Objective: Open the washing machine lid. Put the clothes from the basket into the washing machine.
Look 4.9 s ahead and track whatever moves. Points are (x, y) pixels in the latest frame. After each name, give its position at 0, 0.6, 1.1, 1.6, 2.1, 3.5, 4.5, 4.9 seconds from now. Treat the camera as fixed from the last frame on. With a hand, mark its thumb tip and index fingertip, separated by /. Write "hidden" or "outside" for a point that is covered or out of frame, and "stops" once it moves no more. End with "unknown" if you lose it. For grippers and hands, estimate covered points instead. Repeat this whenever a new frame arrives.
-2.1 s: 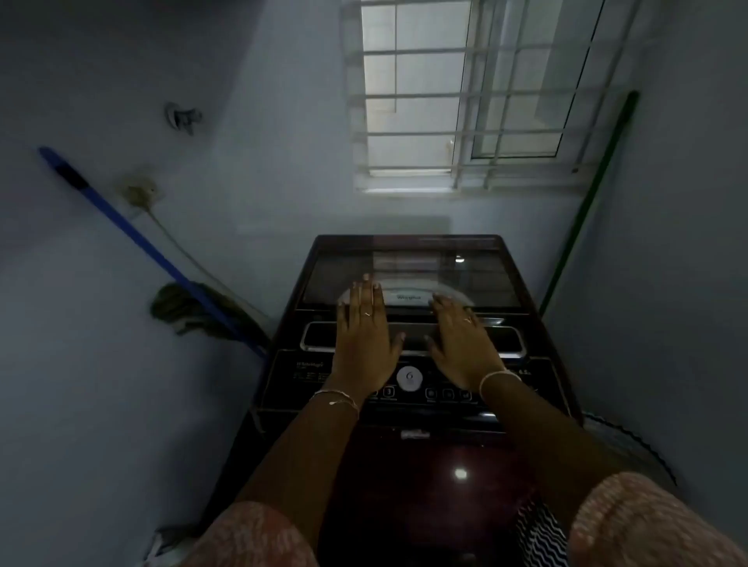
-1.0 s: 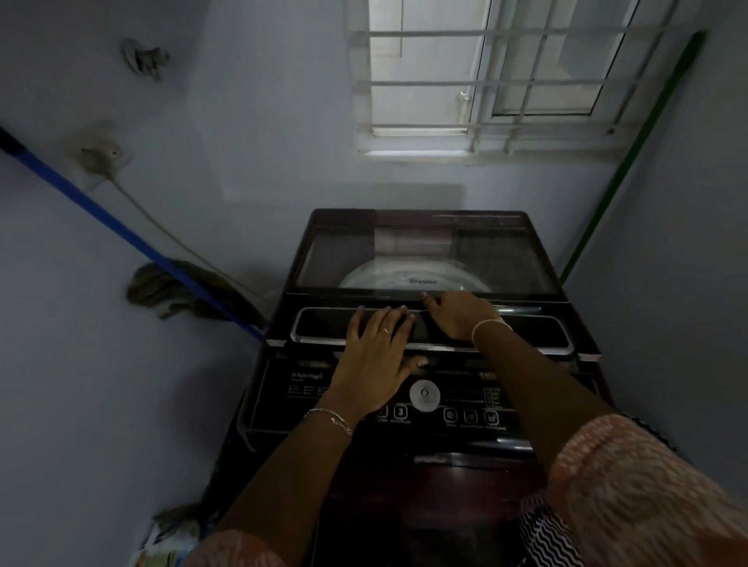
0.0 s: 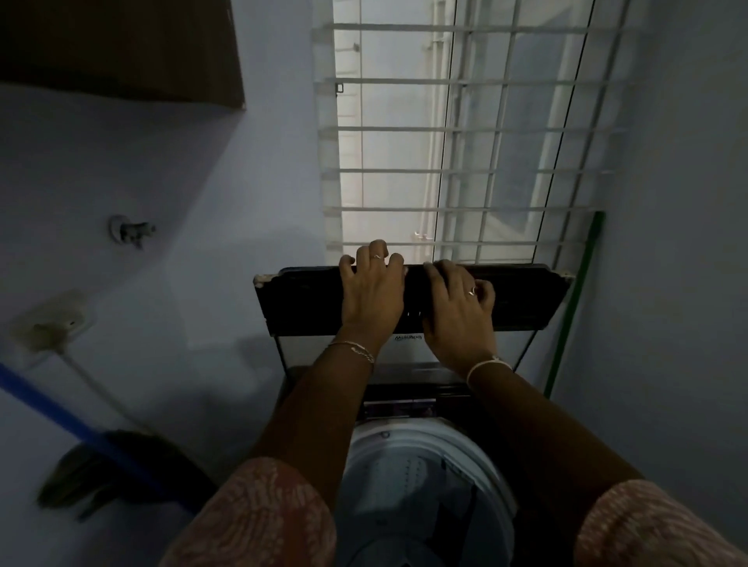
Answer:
glass washing machine lid with black handle: (409, 341) (400, 319) (399, 320) (401, 319) (396, 312) stops
left hand: (394, 273)/(388, 272) (386, 274)/(380, 233) (392, 276)/(376, 236) (386, 277)/(376, 237) (420, 322)/(405, 277) outside outside outside
right hand: (426, 317)/(432, 267) (403, 276)/(412, 233) (390, 275)/(407, 237) (402, 285)/(407, 240) (417, 345)/(416, 293) outside outside outside

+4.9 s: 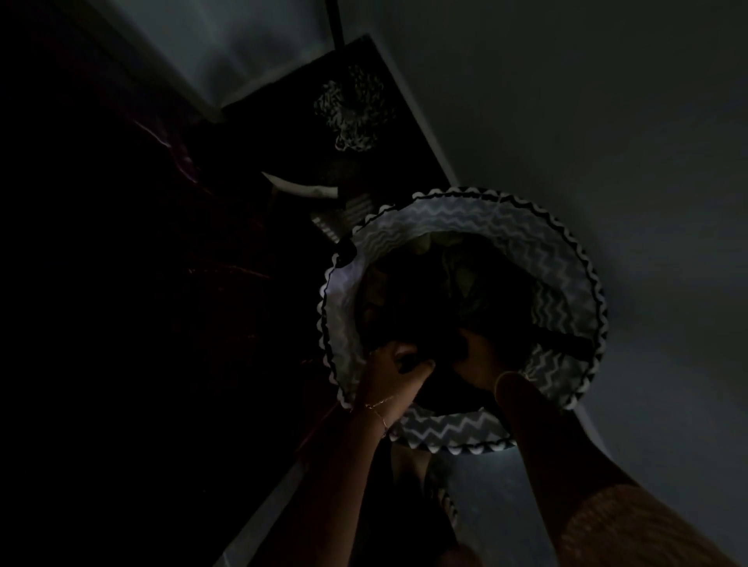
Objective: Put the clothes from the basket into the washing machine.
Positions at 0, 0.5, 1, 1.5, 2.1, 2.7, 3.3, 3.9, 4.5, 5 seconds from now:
olive green garment: (444, 316) (444, 333) (470, 384) (583, 480) hidden hidden hidden hidden hidden hidden
left hand: (432, 360)/(422, 350) (430, 329)/(442, 331) (456, 386)/(455, 351) (482, 555)/(413, 352) unknown
right hand: (441, 360)/(447, 330) (458, 341)/(450, 333) (480, 362)/(448, 360) unknown

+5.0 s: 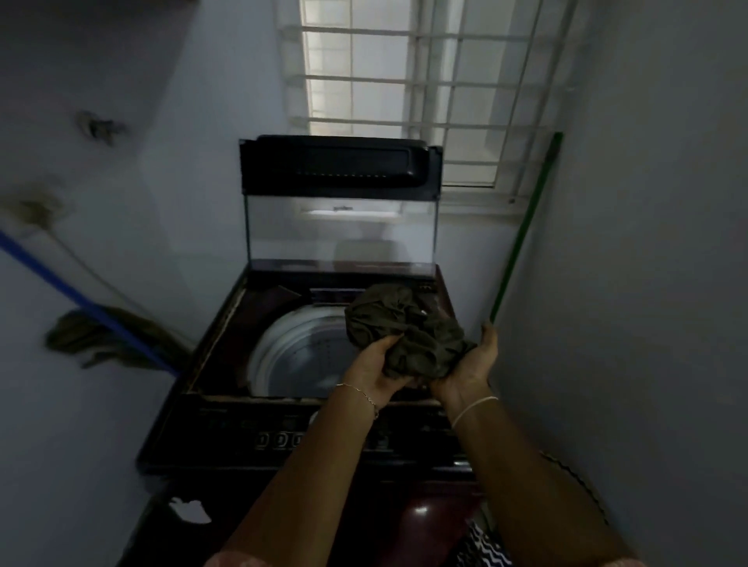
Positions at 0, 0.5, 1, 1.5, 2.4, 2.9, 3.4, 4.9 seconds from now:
olive green garment: (407, 331) (329, 325) (335, 357) (359, 388) stops
beige trousers: (499, 509) (499, 509) (499, 509) (499, 509) (499, 509) (501, 522) (499, 538) (629, 422)
left hand: (407, 337)/(420, 338) (325, 328)/(331, 323) (323, 340)/(326, 347) (373, 324)/(383, 330) (555, 460)/(560, 462) unknown
right hand: (481, 318)/(435, 310) (356, 300)/(329, 305) (365, 325)/(347, 328) (416, 314)/(396, 314) (598, 490)/(596, 485) (539, 514)/(537, 518) (534, 518)/(528, 517) (660, 406)/(658, 395)

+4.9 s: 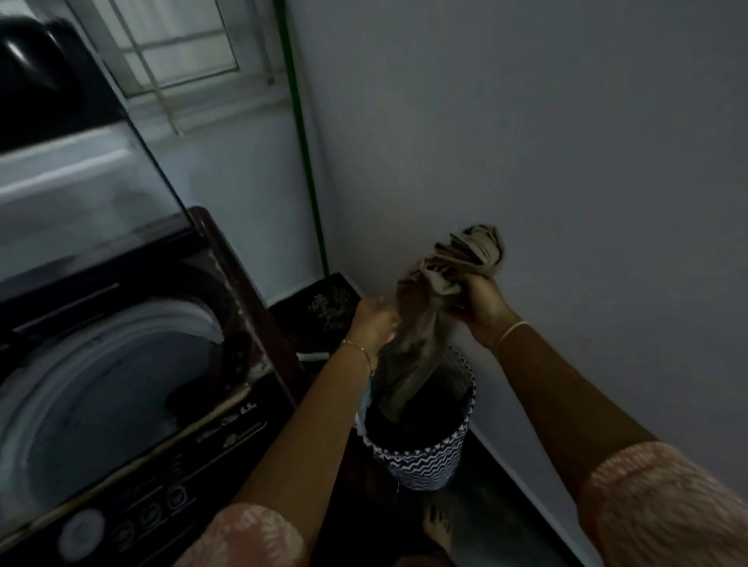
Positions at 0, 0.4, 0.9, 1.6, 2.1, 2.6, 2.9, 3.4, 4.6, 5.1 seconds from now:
beige trousers: (432, 298) (427, 272) (435, 201) (400, 203) (389, 177) (363, 152) (359, 175) (353, 191) (331, 190) (316, 170)
left hand: (400, 316)/(403, 303) (418, 328)/(370, 280) (463, 263)/(412, 230) (355, 170)/(348, 167) (338, 99)/(348, 108) (284, 92)/(319, 81) (308, 186)/(258, 193) (427, 226)/(325, 143) (334, 165)/(353, 192) (288, 154)/(316, 167)
right hand: (448, 275)/(441, 266) (478, 214)/(455, 213) (520, 121)/(474, 128) (526, 254)/(546, 241) (431, 257)/(515, 178) (386, 194)/(434, 134) (428, 156)/(422, 133) (353, 144)/(356, 56) (313, 180)/(361, 161) (267, 143)/(318, 108)

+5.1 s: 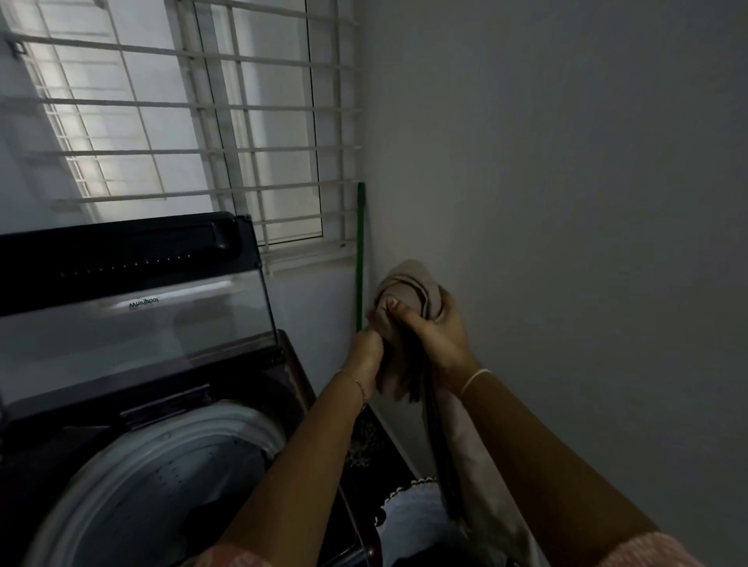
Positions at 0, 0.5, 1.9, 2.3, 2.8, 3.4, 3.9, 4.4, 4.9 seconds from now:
beige trousers: (407, 321) (386, 333) (426, 353) (339, 370) (175, 410) (161, 478) (149, 546) (151, 541) (187, 505)
left hand: (386, 308)/(398, 317) (409, 330)/(405, 327) (373, 348)/(405, 373) (281, 372)/(310, 370) (102, 423)/(151, 413) (119, 510)/(135, 510) (114, 523)/(124, 530) (146, 508)/(158, 511) (211, 419)/(220, 419)
right hand: (386, 305)/(410, 286) (445, 278)/(420, 295) (489, 345)/(439, 331) (406, 348)/(358, 349) (292, 360)/(247, 361) (227, 411)/(196, 430) (163, 520)/(170, 523) (160, 507)/(166, 514) (227, 407)/(214, 415)

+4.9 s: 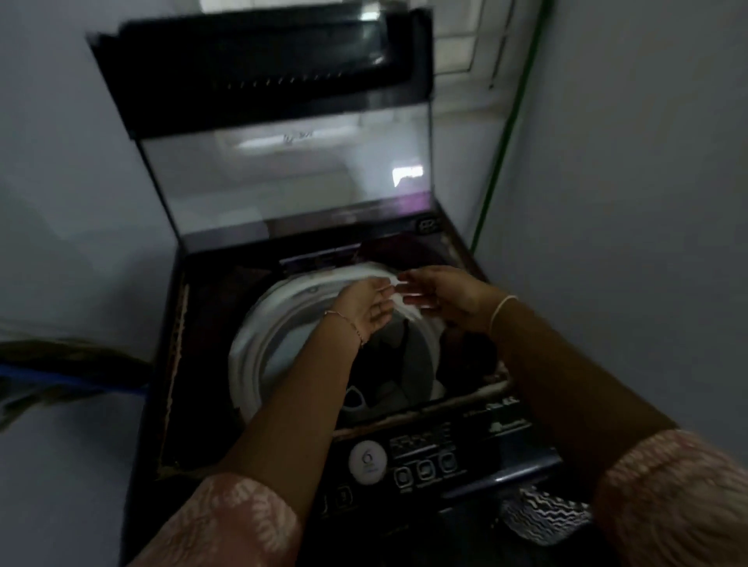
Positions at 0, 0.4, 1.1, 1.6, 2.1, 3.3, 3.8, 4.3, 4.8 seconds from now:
dark navy garment: (552, 458) (552, 458) (552, 458) (552, 458) (536, 473) (615, 455) (709, 488) outside outside
left hand: (389, 283)/(398, 285) (574, 327)/(589, 329) (619, 399)/(619, 403) (547, 438)/(555, 439) (525, 477)/(507, 470) (591, 415)/(599, 417) (694, 404)/(700, 412) outside outside
right hand: (409, 274)/(395, 280) (605, 325)/(584, 323) (691, 437)/(675, 432) (596, 450)/(589, 452) (547, 515)/(550, 487) (638, 425)/(622, 424) (745, 447)/outside outside outside

